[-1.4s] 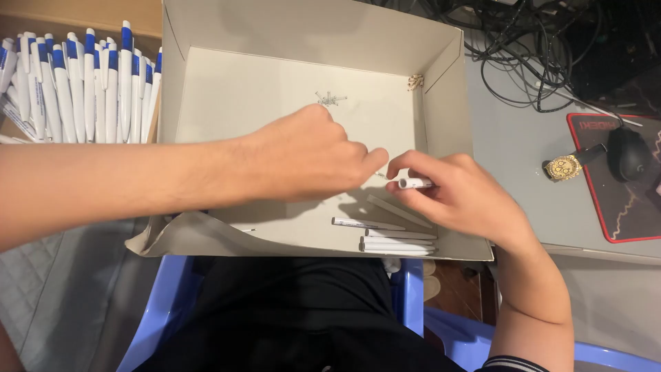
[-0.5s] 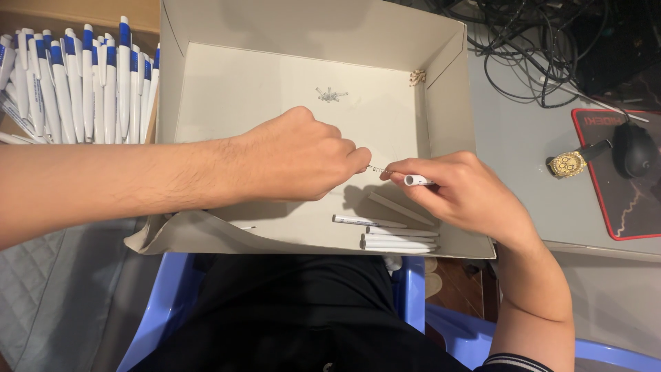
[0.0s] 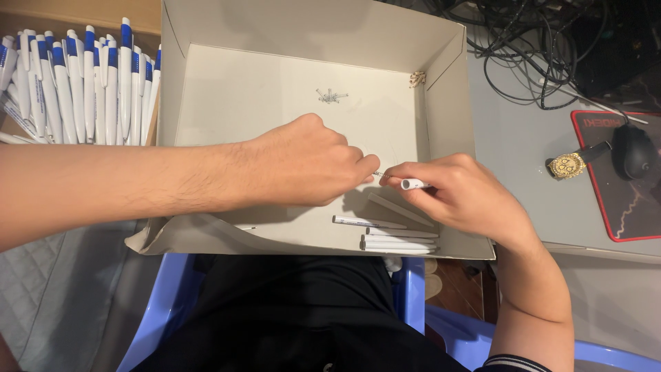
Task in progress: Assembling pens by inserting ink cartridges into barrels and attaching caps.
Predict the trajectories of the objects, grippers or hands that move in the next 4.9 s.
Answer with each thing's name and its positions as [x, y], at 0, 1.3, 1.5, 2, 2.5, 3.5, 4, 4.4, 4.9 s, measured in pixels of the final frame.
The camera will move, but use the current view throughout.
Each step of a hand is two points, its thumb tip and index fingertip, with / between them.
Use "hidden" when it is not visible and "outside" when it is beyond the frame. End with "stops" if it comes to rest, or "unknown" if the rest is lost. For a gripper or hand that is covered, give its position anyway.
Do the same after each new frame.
white pen barrel: [415, 184] [400, 184] [401, 184] [364, 174] [327, 168] hidden hidden hidden hidden
left hand: [360, 171]/[350, 166] [378, 185]/[377, 162] [383, 186]/[376, 166] [330, 161]/[335, 147] [296, 113]/[293, 143] [297, 134]/[295, 151] [283, 123]/[296, 152] [285, 127]/[294, 160] [292, 143]/[321, 156]
right hand: [404, 181]/[388, 188] [392, 192]/[401, 195] [387, 194]/[395, 197] [384, 199]/[384, 183] [385, 200]/[389, 186] [415, 119]/[411, 115] [425, 77]/[422, 89] [423, 82]/[425, 89] [417, 79]/[426, 86]

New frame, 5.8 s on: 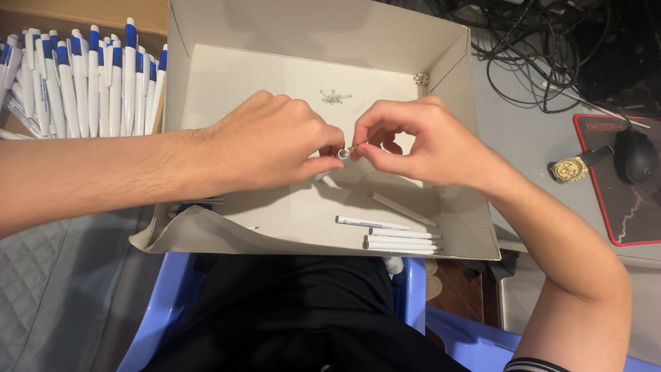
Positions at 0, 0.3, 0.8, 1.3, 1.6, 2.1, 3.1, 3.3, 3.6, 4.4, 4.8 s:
white pen barrel: [332, 166] [332, 167] [331, 167] [329, 166] [328, 161] [328, 164] [358, 135] [359, 135] [360, 139] [374, 146] [382, 150]
small gold ring: [352, 150] [346, 154] [344, 152] [342, 153] [341, 142] [342, 151] [345, 128] [344, 127] [341, 132] hidden hidden
blue pen cap with white clip: hidden hidden hidden hidden [194, 175] [189, 179] [308, 115] [313, 116] [321, 125] [326, 142] [333, 148]
left hand: [336, 166]/[322, 158] [336, 166]/[323, 157] [335, 165]/[321, 157] [331, 171]/[321, 154] [246, 138]/[224, 140] [192, 168]/[207, 159] [301, 115]/[311, 121] [304, 115]/[310, 123] [310, 123]/[309, 142] [317, 144]/[329, 152] [328, 151]/[331, 163]
right hand: [363, 149]/[359, 150] [358, 153]/[354, 155] [358, 150]/[352, 151] [351, 155]/[345, 153] [349, 151]/[347, 144] [344, 158]/[343, 149] [351, 140]/[348, 136] [351, 139]/[349, 136] [348, 144]/[345, 133] [344, 151]/[338, 135] [349, 162]/[354, 128]

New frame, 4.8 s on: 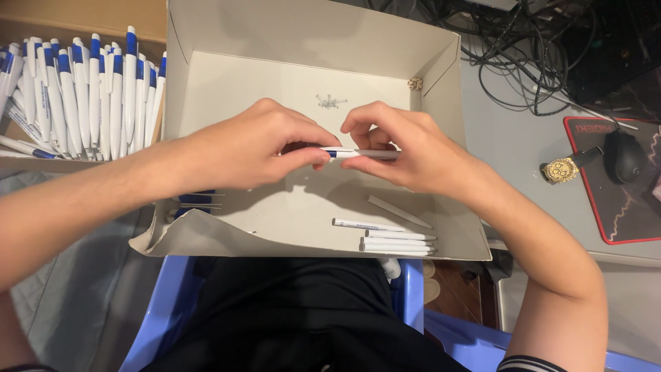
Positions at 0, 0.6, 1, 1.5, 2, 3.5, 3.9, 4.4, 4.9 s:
white pen barrel: [378, 154] [364, 160] [356, 150] [356, 166] [366, 158] [362, 160] [368, 154] [366, 160] [361, 162]
blue pen cap with white clip: [330, 153] [326, 156] [284, 146] [288, 166] [297, 155] stops
left hand: [326, 156]/[329, 167] [323, 162]/[331, 180] [300, 155]/[308, 158] [307, 181]/[321, 158] [296, 164]/[318, 145] [304, 173]/[314, 157] [299, 160]/[310, 163] [303, 168]/[314, 157] [302, 167]/[311, 155]
right hand: [346, 167]/[350, 133] [350, 164]/[344, 152] [397, 159]/[395, 151] [405, 169]/[401, 162] [406, 167]/[402, 157] [406, 162]/[396, 170] [399, 171]/[394, 159] [402, 168]/[395, 186] [403, 168]/[386, 165]

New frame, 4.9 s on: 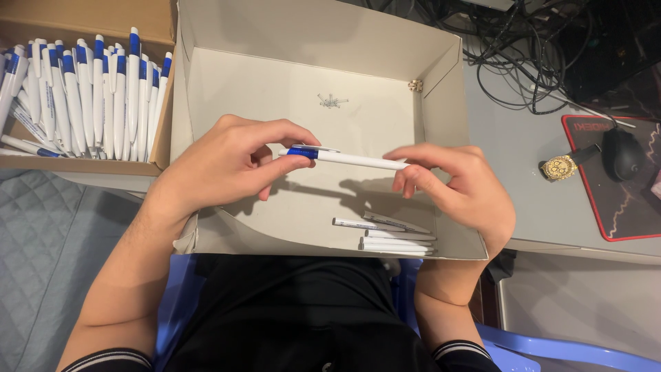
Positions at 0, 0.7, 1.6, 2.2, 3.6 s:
left hand: [306, 166]/[314, 154] [307, 171]/[315, 161] [303, 163]/[309, 169] [307, 172]/[314, 159] [307, 171]/[315, 162]
right hand: [404, 167]/[388, 164] [404, 167]/[399, 181] [399, 173]/[398, 176] [404, 169]/[399, 190] [405, 172]/[401, 195]

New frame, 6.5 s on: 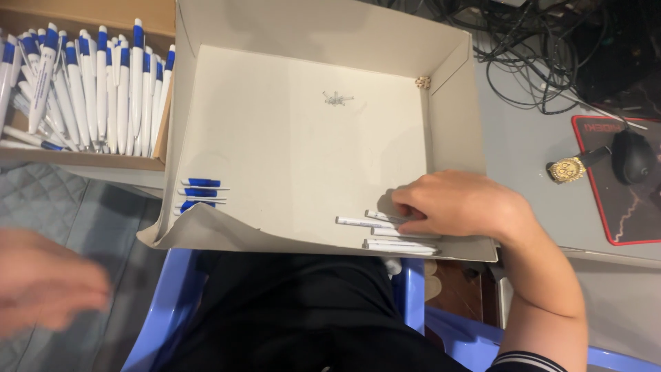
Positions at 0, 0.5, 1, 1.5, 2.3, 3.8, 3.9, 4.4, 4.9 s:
left hand: [123, 309]/[105, 324] [198, 255]/[214, 241] [229, 244]/[233, 233] [258, 250]/[250, 242] [239, 208]/[240, 208] [339, 125]/[338, 133] [344, 122]/[347, 127] [340, 126]/[347, 128] [354, 138]/[358, 135]
right hand: [402, 232]/[415, 220] [378, 204]/[379, 189] [294, 223]/[297, 202] [295, 199]/[301, 191] [362, 95]/[365, 102] [381, 138]/[382, 134] [378, 142]/[378, 140] [381, 138]/[383, 135] [371, 140]/[374, 140]

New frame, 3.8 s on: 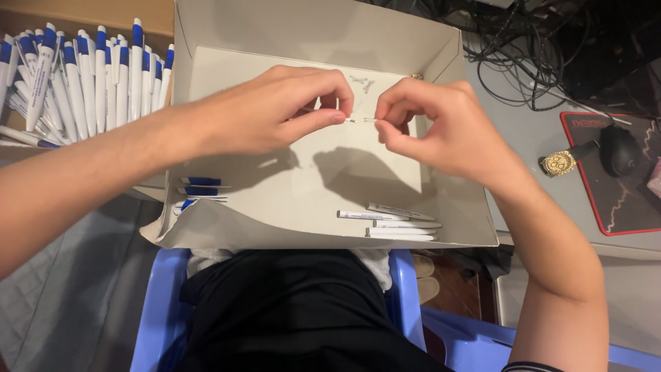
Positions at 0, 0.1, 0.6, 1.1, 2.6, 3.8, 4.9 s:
thin ink cartridge: [336, 118] [344, 111] [336, 115] [336, 120] [333, 134] [365, 134] hidden
small metal spring: [370, 120] [367, 124] [369, 119] [362, 122] [350, 141] hidden hidden
white pen barrel: [401, 212] [401, 212] [401, 212] [401, 212] [395, 161] [363, 168] [358, 171]
left hand: [339, 115]/[338, 123] [344, 111]/[346, 117] [340, 116]/[347, 119] [354, 128]/[357, 125] [331, 136]/[324, 135] [369, 139]/[387, 126] [332, 151]/[343, 156]
right hand: [379, 128]/[381, 124] [377, 132]/[377, 129] [380, 128]/[382, 124] [371, 130]/[374, 130] [396, 175]/[395, 163] [370, 162]/[362, 154] [424, 86]/[423, 96]

